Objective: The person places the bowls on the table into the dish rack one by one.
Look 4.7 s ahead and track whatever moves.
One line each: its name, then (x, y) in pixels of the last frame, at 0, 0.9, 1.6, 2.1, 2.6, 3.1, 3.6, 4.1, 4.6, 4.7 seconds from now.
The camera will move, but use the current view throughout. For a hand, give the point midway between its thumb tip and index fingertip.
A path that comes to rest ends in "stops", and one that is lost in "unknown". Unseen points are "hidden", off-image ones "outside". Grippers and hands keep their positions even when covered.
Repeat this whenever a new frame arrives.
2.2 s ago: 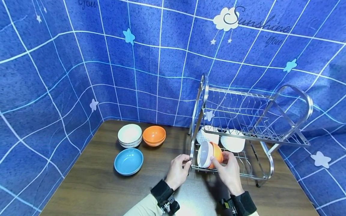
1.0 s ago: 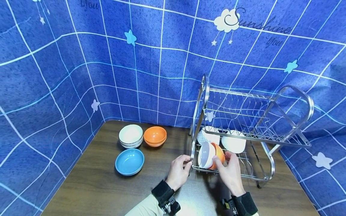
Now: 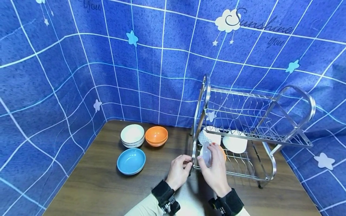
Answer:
left hand: (189, 161) (187, 163) (180, 162) (161, 157) (137, 151) (120, 152) (118, 157) (117, 160) (119, 160) (121, 160)
right hand: (200, 152) (189, 153) stops

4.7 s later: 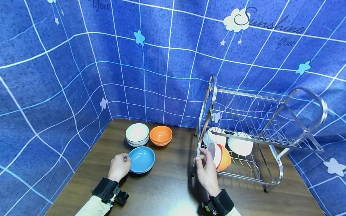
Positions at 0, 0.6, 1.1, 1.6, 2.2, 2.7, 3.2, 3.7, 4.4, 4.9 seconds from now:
blue bowl: (141, 160) (163, 164) (178, 166) (183, 164) (187, 163) (192, 163) (204, 159) (222, 153) (236, 146) (246, 145)
left hand: (126, 158) (148, 158) (163, 158) (168, 154) (172, 153) (176, 153) (181, 153) (192, 159) (194, 162) (194, 162)
right hand: (195, 154) (195, 153) (194, 154) (195, 155) (196, 155) (201, 156) (213, 154) (231, 151) (245, 151) (254, 151)

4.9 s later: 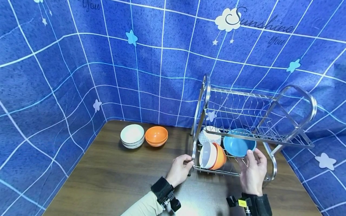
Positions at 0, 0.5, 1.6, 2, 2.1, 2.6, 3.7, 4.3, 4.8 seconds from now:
blue bowl: (240, 143) (237, 148) (226, 155) (227, 155) (227, 155) (227, 155) (224, 153) (227, 157) (227, 157)
left hand: (190, 162) (190, 162) (190, 162) (190, 162) (190, 162) (190, 162) (189, 162) (187, 162) (182, 162)
right hand: (248, 149) (242, 151) (225, 154) (225, 154) (225, 155) (226, 155) (213, 150) (198, 151) (190, 153)

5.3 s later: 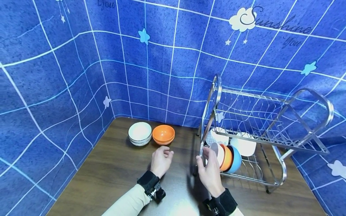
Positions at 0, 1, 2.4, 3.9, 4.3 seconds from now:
orange bowl: (163, 133) (164, 133) (169, 139) (170, 137) (175, 141)
orange bowl: (164, 143) (164, 143) (170, 148) (170, 141) (170, 141)
left hand: (168, 150) (158, 140) (156, 140) (156, 137) (160, 138)

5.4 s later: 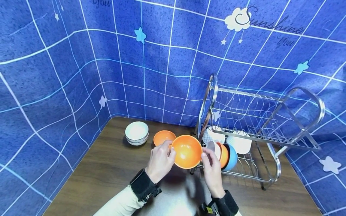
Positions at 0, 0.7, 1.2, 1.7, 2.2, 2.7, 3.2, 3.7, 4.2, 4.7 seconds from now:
orange bowl: (187, 152) (197, 154) (218, 153) (235, 152) (248, 148) (252, 149) (246, 153) (241, 156) stops
left hand: (170, 145) (180, 147) (187, 152) (193, 156) stops
right hand: (198, 150) (206, 150) (227, 151) (243, 152) (254, 153) (256, 155) (246, 156) (241, 155) (237, 156) (238, 156)

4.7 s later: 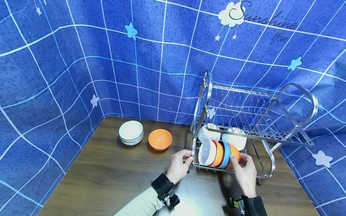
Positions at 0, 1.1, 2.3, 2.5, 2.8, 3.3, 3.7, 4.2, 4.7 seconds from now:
left hand: (190, 156) (189, 156) (184, 156) (178, 154) (167, 150) (149, 143) (148, 143) (149, 144) (150, 145)
right hand: (233, 154) (219, 148) (191, 150) (191, 150) (191, 151) stops

